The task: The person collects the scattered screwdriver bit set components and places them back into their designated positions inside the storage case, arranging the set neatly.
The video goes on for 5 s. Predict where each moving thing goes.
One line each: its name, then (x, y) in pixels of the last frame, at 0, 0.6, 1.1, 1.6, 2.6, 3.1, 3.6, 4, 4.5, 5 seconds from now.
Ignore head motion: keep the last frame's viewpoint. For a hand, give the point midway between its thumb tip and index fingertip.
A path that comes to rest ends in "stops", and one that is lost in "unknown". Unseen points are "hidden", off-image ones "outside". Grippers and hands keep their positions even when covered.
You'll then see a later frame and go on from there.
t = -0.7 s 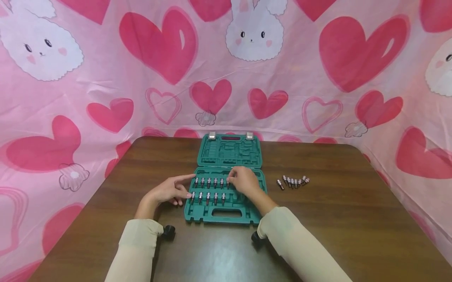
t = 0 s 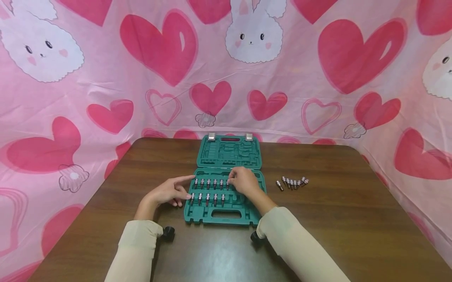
right hand: (228, 182) (230, 182) (241, 180) (263, 175) (289, 176) (298, 178) (304, 181) (306, 183) (308, 185) (309, 186)

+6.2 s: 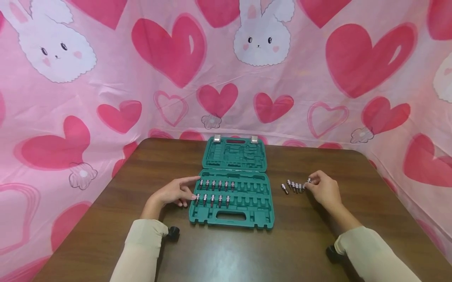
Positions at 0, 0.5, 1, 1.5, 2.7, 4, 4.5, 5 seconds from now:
chrome screwdriver bit socket: (309, 181) (298, 178) (288, 178) (278, 180) (258, 182) (242, 187) (237, 190) (235, 192)
right hand: (310, 183) (299, 180) (288, 180) (278, 181) (256, 184) (240, 189) (236, 193) (233, 194)

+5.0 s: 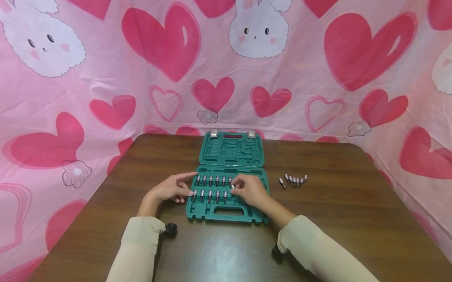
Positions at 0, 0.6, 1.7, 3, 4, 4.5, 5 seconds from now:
right hand: (231, 190) (231, 192) (232, 194) (234, 192) (266, 185) (281, 183) (291, 180)

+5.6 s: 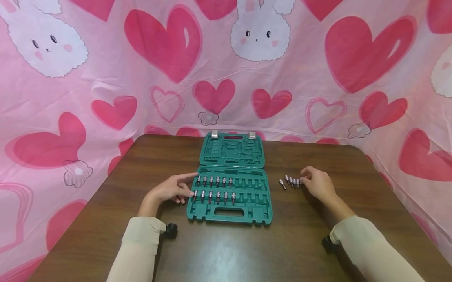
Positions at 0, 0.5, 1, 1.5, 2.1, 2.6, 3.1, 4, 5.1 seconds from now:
chrome screwdriver bit socket: hidden hidden (304, 179) (303, 178) (304, 176) (301, 172) (299, 171) (286, 171) (269, 172)
right hand: (304, 177) (305, 177) (307, 180) (305, 179) (307, 179) (304, 173) (301, 171) (285, 172) (268, 174)

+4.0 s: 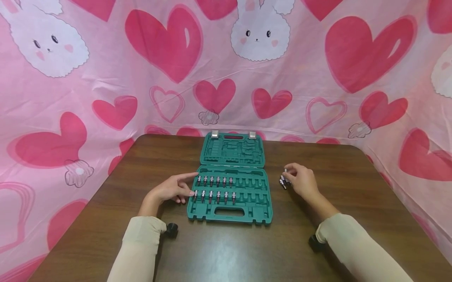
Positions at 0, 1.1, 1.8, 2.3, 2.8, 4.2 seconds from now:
chrome screwdriver bit socket: (286, 171) (269, 172) (259, 174) (256, 174) (249, 175) (237, 180)
right hand: (285, 172) (268, 173) (258, 176) (255, 177) (247, 177) (236, 180)

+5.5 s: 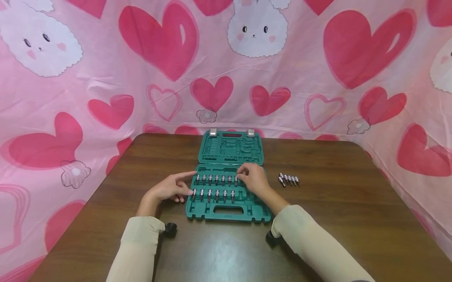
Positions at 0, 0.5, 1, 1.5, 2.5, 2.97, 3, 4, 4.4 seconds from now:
right hand: (237, 175) (247, 173) (256, 175) (263, 179) (283, 179) (290, 180) (290, 180) (296, 184) (298, 184)

